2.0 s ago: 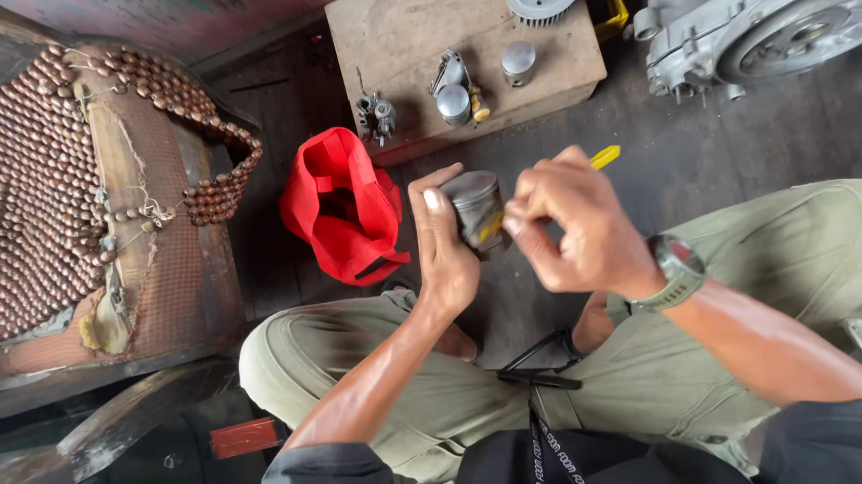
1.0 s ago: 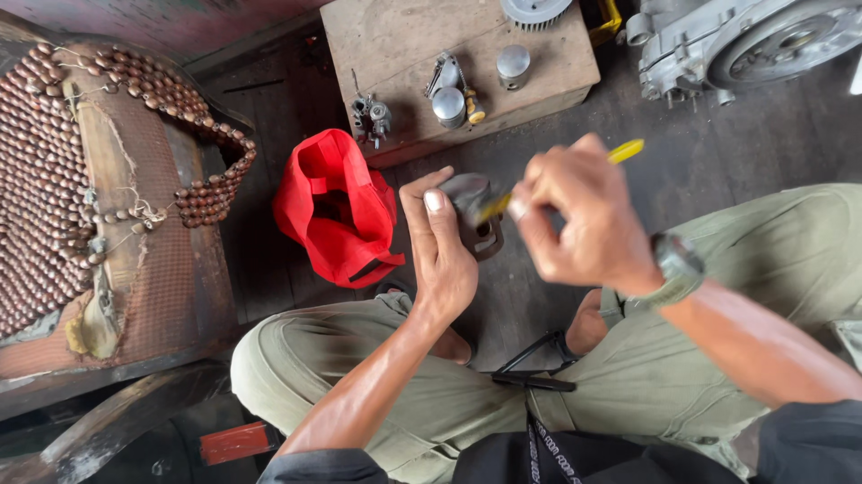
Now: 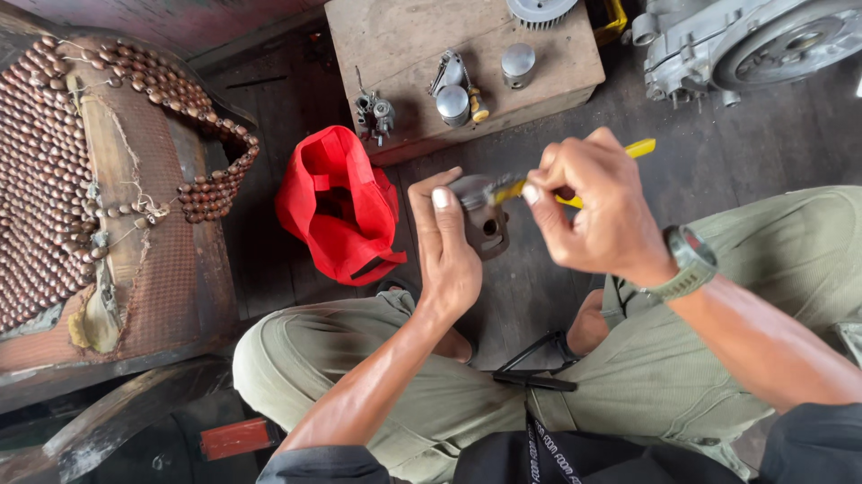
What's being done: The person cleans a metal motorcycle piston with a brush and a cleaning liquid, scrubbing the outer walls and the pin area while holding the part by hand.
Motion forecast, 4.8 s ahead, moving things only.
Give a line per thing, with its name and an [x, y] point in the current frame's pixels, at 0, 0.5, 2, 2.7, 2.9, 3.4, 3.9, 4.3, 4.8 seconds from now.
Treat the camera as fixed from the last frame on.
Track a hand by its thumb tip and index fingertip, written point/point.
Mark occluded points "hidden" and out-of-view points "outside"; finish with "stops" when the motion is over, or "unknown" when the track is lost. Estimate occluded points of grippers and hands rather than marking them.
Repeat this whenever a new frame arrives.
yellow-handled brush: [563, 173] [545, 191] [547, 190] [564, 171] [563, 173] [562, 176] [572, 156] [550, 180] [557, 172]
left hand: [438, 195]/[455, 172] [440, 197]/[460, 176] [441, 197]/[456, 178] [435, 196]/[449, 178] [438, 196]/[451, 178] [434, 193]/[447, 176] [438, 189]/[458, 174] [426, 185]/[478, 163] [423, 196]/[477, 172]
right hand: [530, 178]/[550, 195] [508, 203]/[522, 221] [505, 206]/[527, 223] [528, 181]/[544, 191] [522, 185]/[543, 197] [519, 189]/[543, 206] [536, 162]/[550, 176] [514, 190]/[530, 202] [528, 179]/[550, 192]

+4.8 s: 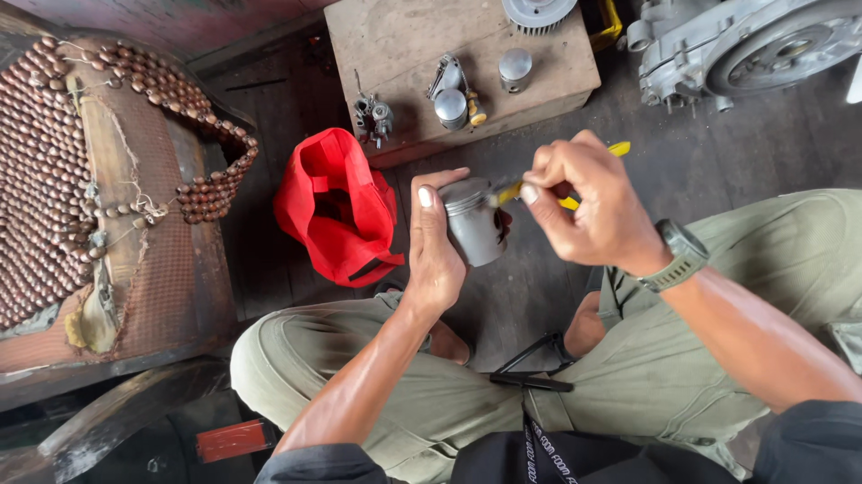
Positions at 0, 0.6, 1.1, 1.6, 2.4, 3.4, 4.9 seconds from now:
yellow-handled brush: [555, 173] [555, 181] [567, 171] [552, 192] [562, 179] [551, 187] [560, 179]
left hand: [424, 197]/[476, 173] [436, 201]/[480, 180] [438, 199]/[477, 182] [434, 197]/[471, 180] [437, 197]/[472, 178] [440, 192]/[471, 175] [441, 191]/[466, 170]
right hand: [527, 180]/[548, 193] [519, 190]/[543, 209] [532, 178]/[554, 195] [515, 207]/[532, 225] [525, 192]/[549, 211] [514, 200]/[531, 215] [520, 188]/[537, 201]

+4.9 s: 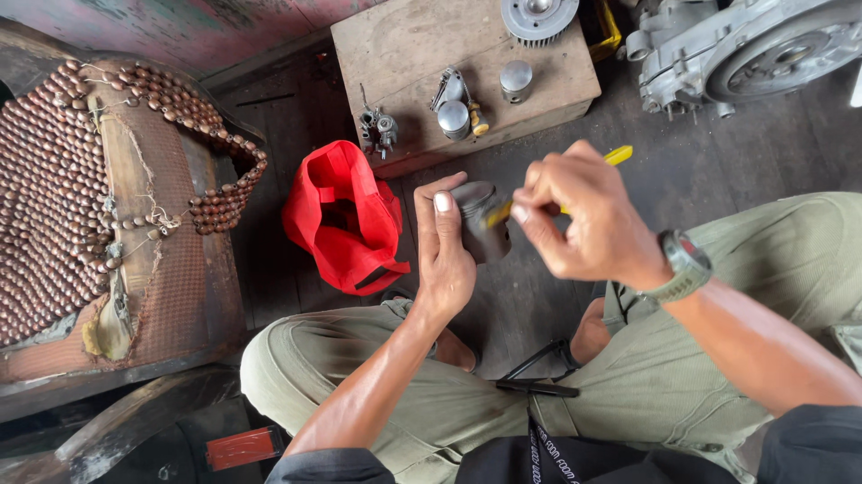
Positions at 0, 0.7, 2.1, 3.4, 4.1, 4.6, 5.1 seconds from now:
yellow-handled brush: [555, 187] [545, 197] [563, 174] [572, 170] [561, 181] [574, 158] [563, 177]
left hand: [441, 201]/[465, 180] [445, 203]/[462, 179] [447, 203]/[483, 190] [441, 202]/[466, 183] [439, 196]/[473, 172] [472, 230]/[465, 177] [478, 226]/[470, 180]
right hand: [517, 197]/[534, 209] [509, 212]/[523, 227] [531, 180]/[543, 192] [535, 180]/[550, 193] [531, 188]/[540, 193] [572, 162]/[581, 156] [532, 184]/[543, 192]

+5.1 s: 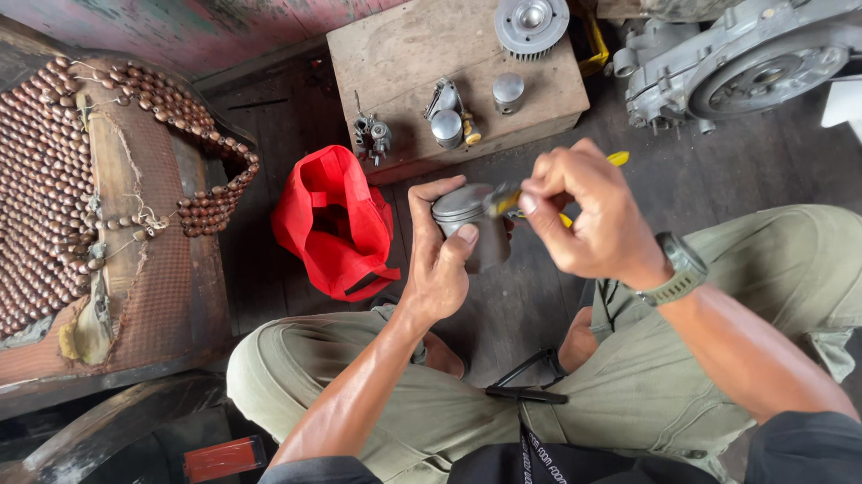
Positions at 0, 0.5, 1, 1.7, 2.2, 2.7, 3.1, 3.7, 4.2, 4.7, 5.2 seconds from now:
yellow-handled brush: [556, 183] [579, 160] [558, 181] [568, 172] [549, 195] [543, 194] [551, 192] [564, 182] [580, 162] [548, 182] [539, 205]
left hand: [472, 229]/[465, 185] [499, 226]/[462, 166] [485, 235]/[458, 177] [500, 228]/[460, 168] [506, 232]/[459, 175] [505, 230]/[457, 175] [507, 231]/[458, 177] [505, 224]/[457, 171] [491, 230]/[445, 170] [503, 227]/[456, 168] [508, 246]/[461, 171]
right hand: [525, 189]/[536, 197] [572, 159]/[581, 162] [525, 184]/[536, 196] [533, 181]/[549, 189] [508, 203]/[527, 221] [499, 207]/[520, 224] [506, 201]/[527, 219] [518, 191]/[537, 208] [551, 165]/[555, 172] [527, 180]/[536, 179] [502, 216]/[522, 225]

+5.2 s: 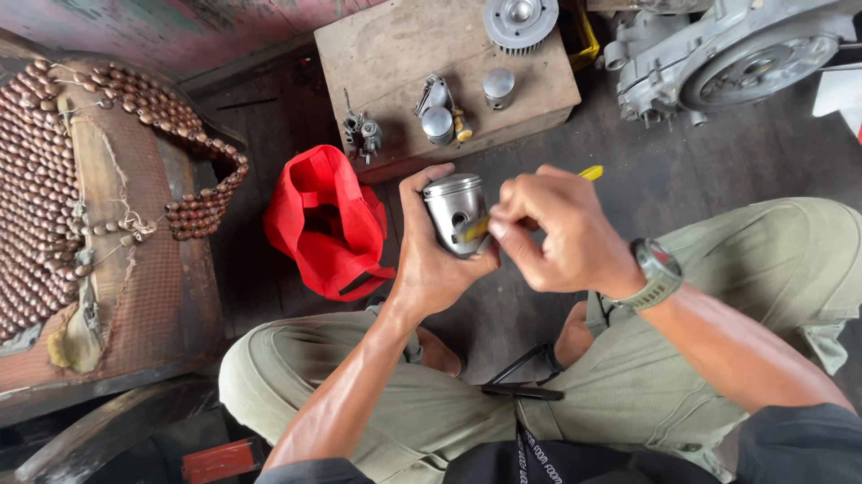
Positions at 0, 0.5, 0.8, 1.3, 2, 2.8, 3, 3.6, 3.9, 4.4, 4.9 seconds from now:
metal piston: [458, 214] [460, 218] [458, 217] [450, 214] [456, 212] [444, 208] [451, 212] [448, 211] [456, 213] [441, 212] [430, 206]
left hand: [499, 244]/[450, 170] [501, 248]/[460, 176] [499, 247]/[459, 173] [485, 243]/[446, 171] [491, 241]/[443, 166] [486, 236]/[430, 165] [490, 237]/[433, 166] [487, 237]/[430, 167] [497, 238]/[441, 169] [483, 233]/[424, 164] [475, 227]/[410, 158]
right hand: [492, 215]/[512, 224] [501, 212]/[524, 223] [507, 205]/[526, 216] [502, 214]/[517, 221] [500, 205]/[509, 215] [499, 202]/[506, 213] [501, 203]/[507, 213] [499, 204]/[508, 215] [492, 203]/[501, 214] [498, 202]/[504, 212] [508, 200]/[521, 207]

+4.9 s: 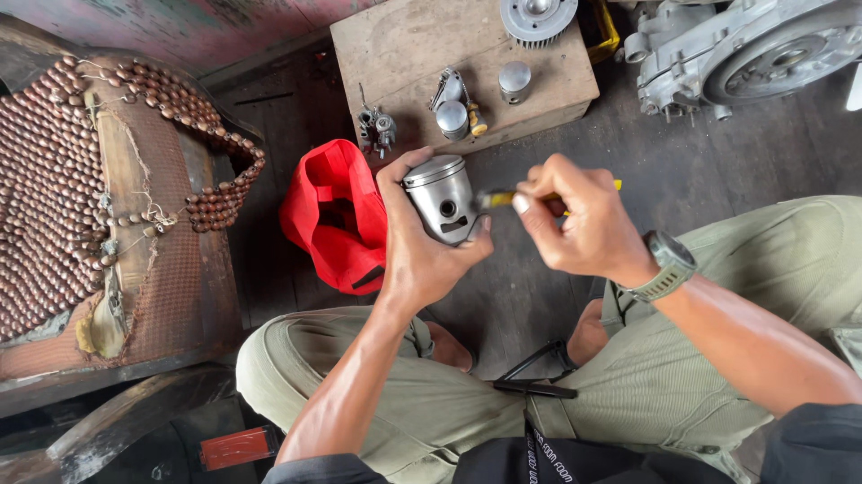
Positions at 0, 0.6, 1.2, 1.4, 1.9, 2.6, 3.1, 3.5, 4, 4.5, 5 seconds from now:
metal piston: [443, 199] [461, 205] [471, 208] [469, 205] [475, 208] [474, 208] [475, 210] [471, 207] [462, 204] [470, 211] [471, 210]
yellow-handled brush: [550, 194] [556, 183] [549, 188] [545, 190] [546, 190] [541, 195] [542, 194] [562, 176] [565, 162] [558, 167] [561, 171]
left hand: [487, 221]/[423, 150] [497, 233]/[451, 157] [497, 242]/[462, 165] [496, 239]/[460, 159] [503, 239]/[466, 161] [503, 238]/[467, 158] [507, 235]/[467, 160] [507, 232]/[463, 158] [500, 227]/[444, 147] [514, 233]/[459, 162] [511, 232]/[452, 163]
right hand: [522, 193]/[535, 200] [514, 187]/[529, 200] [504, 201]/[519, 213] [503, 202]/[521, 216] [506, 203]/[518, 209] [501, 204]/[514, 217] [500, 204]/[515, 209] [527, 180]/[535, 186] [540, 164]/[548, 170] [523, 175]/[537, 181] [526, 175]/[539, 182]

